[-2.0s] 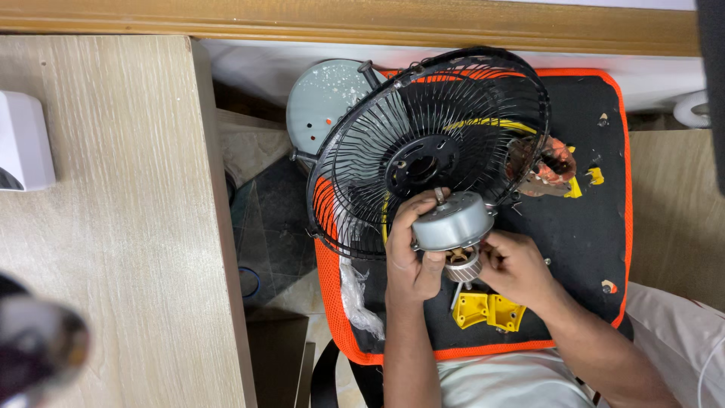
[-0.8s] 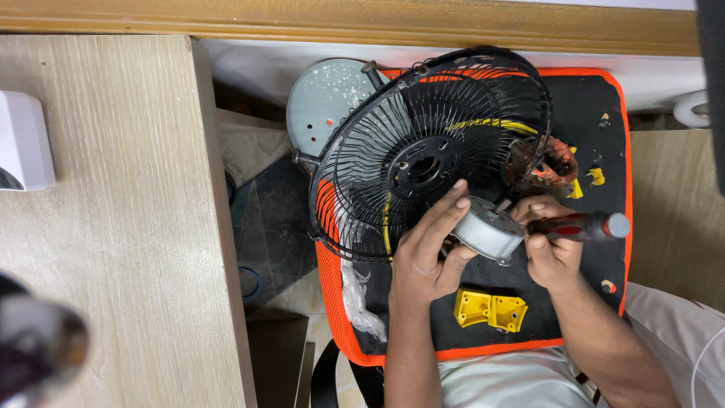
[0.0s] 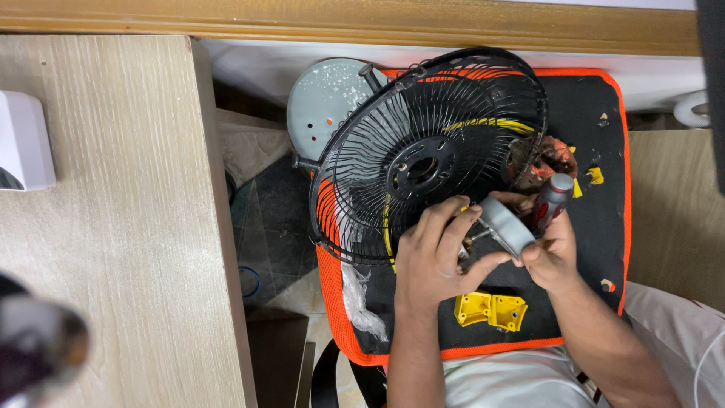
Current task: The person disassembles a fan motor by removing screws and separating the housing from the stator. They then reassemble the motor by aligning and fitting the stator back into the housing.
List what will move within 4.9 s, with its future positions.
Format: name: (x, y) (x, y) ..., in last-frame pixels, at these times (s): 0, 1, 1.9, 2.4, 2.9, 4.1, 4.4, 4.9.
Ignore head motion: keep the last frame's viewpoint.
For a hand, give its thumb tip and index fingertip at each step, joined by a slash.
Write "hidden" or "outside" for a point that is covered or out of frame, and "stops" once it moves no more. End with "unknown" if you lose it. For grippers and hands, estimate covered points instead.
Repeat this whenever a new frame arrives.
grey metal fan motor with rotor shaft: (504, 227) (480, 198) (496, 238) (495, 240) (493, 238) (480, 240) (471, 237) (485, 239)
red and black screwdriver: (551, 204) (523, 220) (644, 209) (525, 206) (529, 202) (527, 214) (503, 216) (499, 186)
left hand: (512, 257)/(475, 209) (469, 219)/(451, 218) (474, 245)/(471, 211) (480, 268)/(467, 204) (481, 280)/(460, 187) (443, 232)/(435, 208) (440, 227)/(430, 206) (500, 285)/(453, 205)
right hand: (533, 250)/(520, 191) (503, 225)/(519, 205) (620, 254)/(593, 228) (524, 237)/(524, 206) (524, 239)/(523, 204) (547, 239)/(546, 215) (520, 238)/(521, 216) (526, 263)/(514, 201)

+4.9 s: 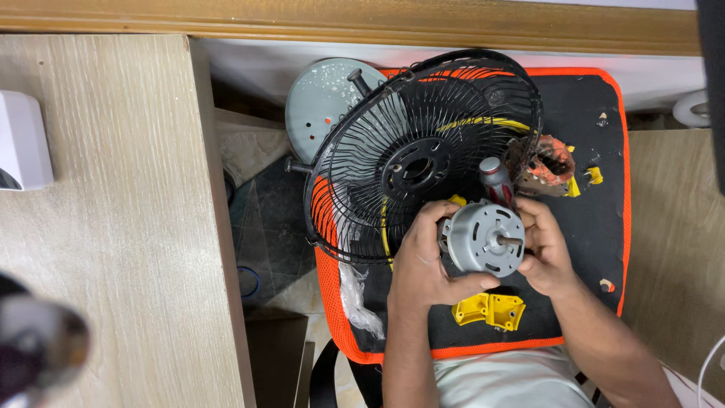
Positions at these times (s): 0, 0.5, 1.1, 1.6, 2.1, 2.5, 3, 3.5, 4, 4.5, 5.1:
grey metal fan motor with rotor shaft: (485, 239) (512, 246) (501, 250) (497, 244) (493, 243) (496, 244) (495, 244) (491, 241) (496, 238) (495, 231) (487, 232)
red and black screwdriver: (498, 186) (569, 186) (525, 188) (539, 209) (531, 231) (585, 223) (534, 243) (520, 220) (524, 207) (576, 213) (497, 208)
left hand: (500, 285)/(452, 205) (531, 287)/(503, 216) (527, 290)/(490, 212) (524, 276)/(484, 202) (521, 275)/(481, 202) (523, 277)/(483, 203) (524, 274)/(484, 204) (520, 268)/(475, 200) (524, 260)/(480, 197) (517, 253)/(478, 190) (514, 253)/(469, 191)
right hand: (525, 263)/(514, 201) (560, 254)/(553, 199) (548, 251)/(531, 198) (552, 236)/(561, 211) (549, 259)/(553, 231) (593, 256)/(599, 226) (553, 267)/(561, 241) (546, 249)/(559, 237) (551, 239)/(561, 224) (583, 252)/(598, 237) (527, 245)/(532, 229)

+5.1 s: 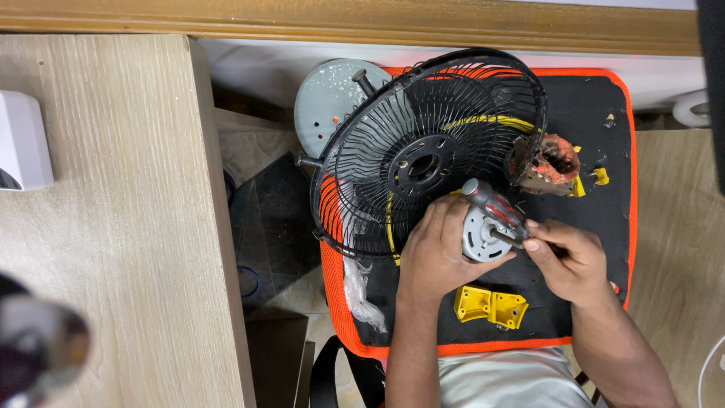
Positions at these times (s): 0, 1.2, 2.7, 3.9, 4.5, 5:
grey metal fan motor with rotor shaft: (487, 232) (485, 234) (496, 254) (512, 260) (501, 241) (501, 242)
red and black screwdriver: (497, 209) (497, 208) (476, 192) stops
left hand: (514, 254)/(470, 192) (513, 259)/(465, 199) (511, 295)/(496, 223) (497, 297)/(480, 229) (513, 286)/(490, 206) (517, 290)/(495, 208)
right hand: (527, 246)/(532, 230) (526, 242)/(532, 222) (492, 270)/(483, 242) (551, 274)/(521, 228) (521, 257)/(510, 224) (511, 263)/(510, 234)

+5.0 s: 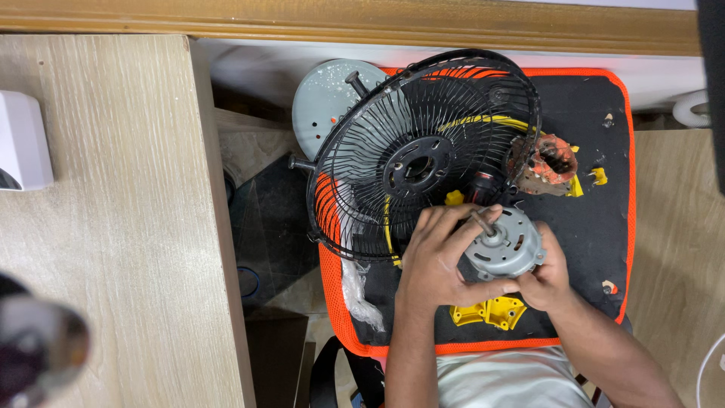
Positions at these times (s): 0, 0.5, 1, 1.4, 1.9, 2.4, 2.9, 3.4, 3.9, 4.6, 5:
grey metal fan motor with rotor shaft: (502, 243) (490, 259) (488, 258) (490, 259) (490, 256) (483, 250) (494, 258) (488, 253) stops
left hand: (518, 290)/(497, 208) (515, 293)/(494, 223) (516, 290)/(492, 219) (518, 296)/(495, 215) (516, 289)/(487, 220) (511, 279)/(451, 193) (517, 296)/(475, 217) (522, 284)/(470, 219) (500, 269)/(473, 225) (505, 302)/(446, 202) (509, 290)/(436, 193)
right hand: (512, 263)/(512, 234) (490, 283)/(481, 258) (483, 284)/(484, 257) (500, 281)/(477, 254) (495, 292)/(482, 250) (481, 282)/(477, 256) (505, 282)/(486, 254) (476, 278)/(486, 246) (484, 278)/(474, 248) (496, 274)/(478, 237) (501, 284)/(470, 244)

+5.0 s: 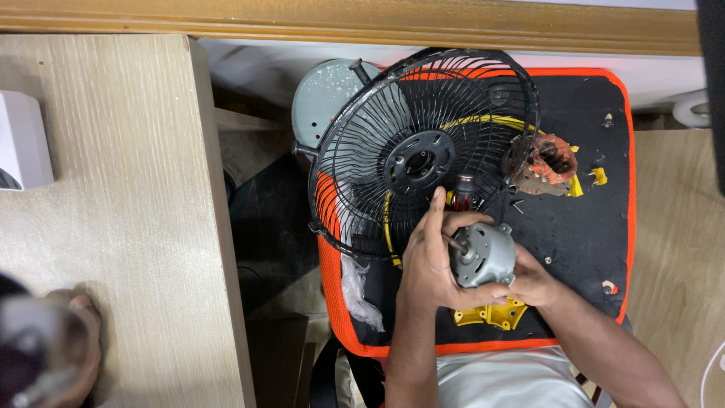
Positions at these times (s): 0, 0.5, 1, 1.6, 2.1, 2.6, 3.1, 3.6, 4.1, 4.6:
grey metal fan motor with rotor shaft: (483, 255) (477, 251) (469, 249) (468, 249) (472, 251) (469, 250) (488, 252) (478, 250) (474, 249) (473, 247)
left hand: (508, 291)/(435, 194) (493, 267)/(445, 191) (482, 263)/(461, 211) (478, 259)/(463, 218) (481, 261)/(472, 217) (475, 258)/(469, 217) (508, 286)/(485, 214) (498, 275)/(487, 222) (482, 261)/(479, 215) (479, 254)/(479, 213)
right hand: (501, 285)/(470, 245) (471, 284)/(488, 247) (483, 289)/(480, 266) (480, 286)/(473, 248) (491, 279)/(473, 262) (485, 282)/(469, 257) (505, 275)/(487, 263) (487, 277)/(479, 260) (480, 278)/(467, 267) (474, 274)/(475, 264)

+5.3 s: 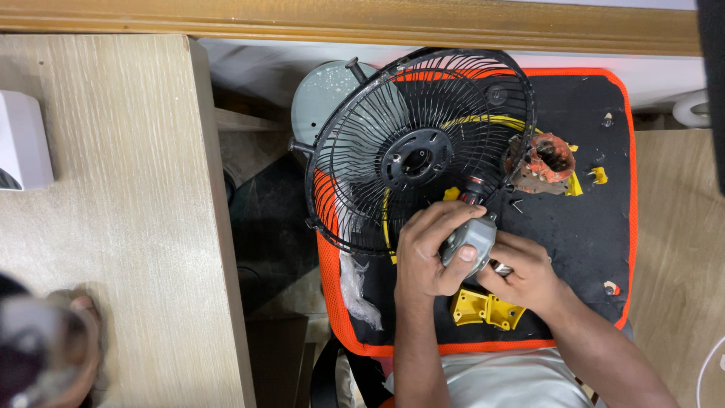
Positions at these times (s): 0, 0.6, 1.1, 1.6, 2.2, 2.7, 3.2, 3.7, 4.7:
grey metal fan motor with rotor shaft: (470, 245) (467, 238) (470, 243) (470, 243) (484, 237) (473, 234) (473, 234) (473, 241) (472, 240)
left hand: (478, 245)/(479, 208) (466, 233)/(467, 199) (473, 244)/(475, 207) (477, 245)/(477, 207) (500, 265)/(481, 194) (489, 245)/(480, 204) (480, 240)/(480, 203) (491, 260)/(483, 207) (480, 244)/(477, 204)
right hand: (479, 264)/(476, 250) (477, 264)/(481, 250) (478, 266)/(485, 255) (478, 267)/(487, 253) (496, 253)/(478, 221) (475, 258)/(484, 242) (467, 273)/(485, 247) (477, 264)/(466, 245) (477, 264)/(463, 247)

